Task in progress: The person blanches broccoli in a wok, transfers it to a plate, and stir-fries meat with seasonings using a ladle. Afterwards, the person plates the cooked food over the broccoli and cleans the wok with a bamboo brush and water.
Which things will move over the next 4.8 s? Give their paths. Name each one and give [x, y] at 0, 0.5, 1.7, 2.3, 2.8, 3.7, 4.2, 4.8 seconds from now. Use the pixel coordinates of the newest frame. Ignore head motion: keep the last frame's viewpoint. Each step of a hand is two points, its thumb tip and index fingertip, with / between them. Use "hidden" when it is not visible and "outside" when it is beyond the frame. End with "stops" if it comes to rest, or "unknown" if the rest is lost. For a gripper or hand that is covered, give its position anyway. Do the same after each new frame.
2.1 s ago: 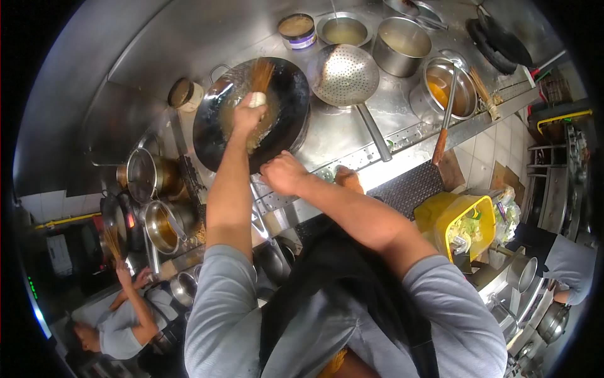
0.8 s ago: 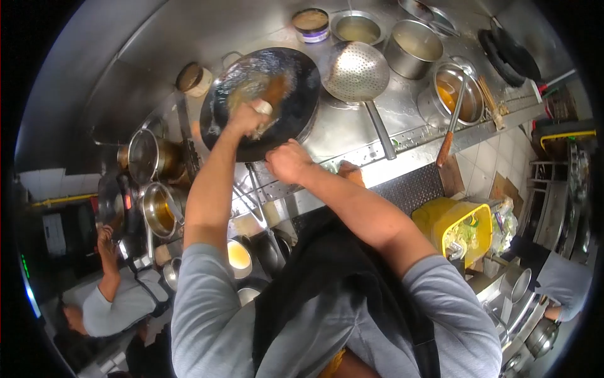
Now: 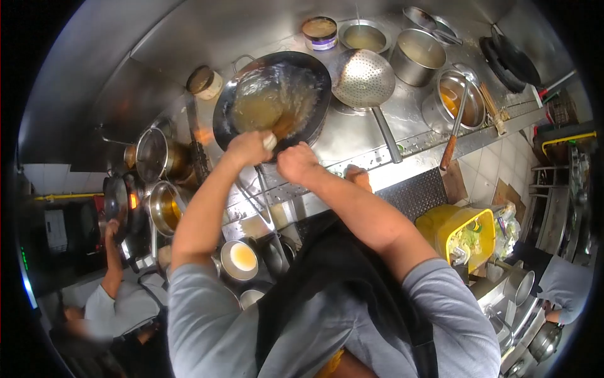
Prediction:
black wok: [272, 106] [272, 107] [271, 106] [269, 107] [269, 108] [278, 128] [281, 100] [269, 113]
bamboo wok brush: [279, 130] [250, 114] [276, 136] [280, 133] [292, 118] [235, 193] [235, 198] [236, 199]
left hand: [269, 152]/[269, 135] [241, 128]/[243, 116] [260, 159]/[261, 134] [270, 149]/[271, 124] [275, 147]/[275, 124] [246, 212]/[227, 206] [250, 232]/[240, 223] [289, 274]/[285, 268]
right hand: [283, 163]/[287, 164] [285, 163]/[288, 166] [283, 161]/[287, 163] [283, 164]/[284, 166] [283, 164]/[284, 164] [286, 194]/[299, 193] [306, 162]/[315, 165] [285, 169]/[288, 164]

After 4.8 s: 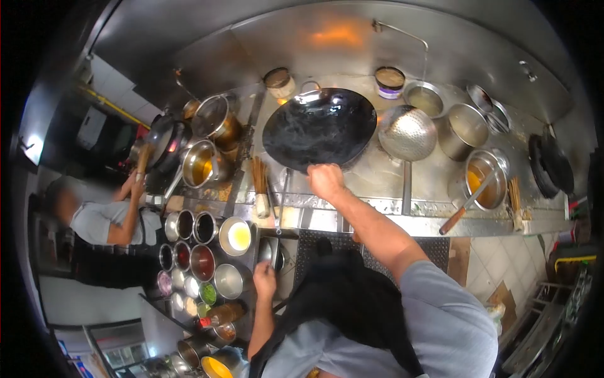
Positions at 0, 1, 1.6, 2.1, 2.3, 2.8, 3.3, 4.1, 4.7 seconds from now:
steel ladle with wooden handle: [477, 194] [477, 194] [477, 194] [477, 194] [477, 194] [477, 194] [477, 194] [454, 155] [435, 118]
left hand: [270, 266]/[269, 259] [278, 328]/[278, 321] [278, 316]/[280, 310] [277, 310]/[279, 306] [279, 307]/[281, 304] [277, 309]/[280, 309] [283, 306]/[285, 301] [293, 295]/[296, 293] [324, 313]/[325, 312]
right hand: [309, 174]/[313, 172] [365, 211]/[360, 210] [368, 208]/[365, 207] [365, 210]/[362, 209] [366, 210]/[362, 208] [369, 212]/[365, 211] [402, 241]/[397, 243] [438, 177]/[438, 176] [438, 123]/[437, 124]

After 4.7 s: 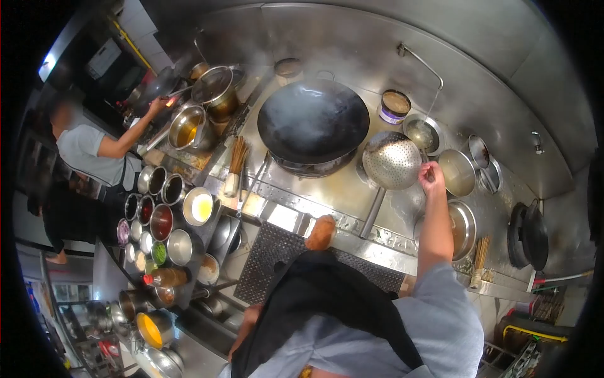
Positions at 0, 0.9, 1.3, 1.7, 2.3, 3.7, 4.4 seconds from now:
steel ladle with wooden handle: [425, 156] [429, 155] [435, 144] [398, 158] [400, 148] [401, 157] [418, 134]
left hand: [261, 305]/[262, 304] [265, 311]/[265, 307] [264, 296]/[267, 297] [259, 288]/[264, 288] [265, 305]/[267, 306] [263, 284]/[268, 287] [265, 295]/[269, 299]
right hand: [426, 161]/[424, 162] [433, 157]/[434, 159] [450, 157]/[438, 152] [429, 175]/[406, 169] [411, 182]/[407, 168] [434, 175]/[411, 169] [427, 176]/[432, 154]

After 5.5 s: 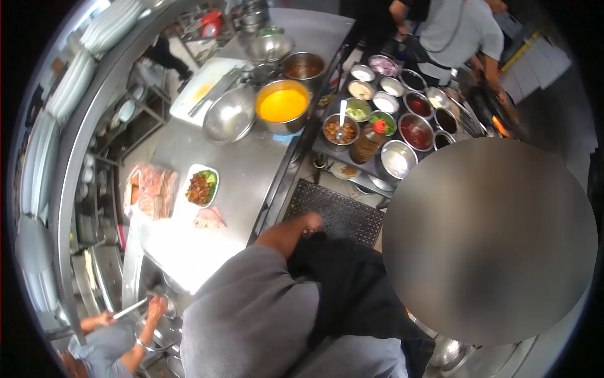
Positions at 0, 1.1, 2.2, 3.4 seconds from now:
white dish of meat and broccoli: [200, 186] [200, 186] [186, 162] [154, 199]
left hand: [319, 222]/[317, 226] [283, 245]/[284, 245] [194, 175]/[197, 171] [35, 262]/[31, 258]
right hand: [427, 362]/[425, 354] [380, 216]/[379, 217] [366, 217]/[366, 214] [366, 211]/[365, 208]

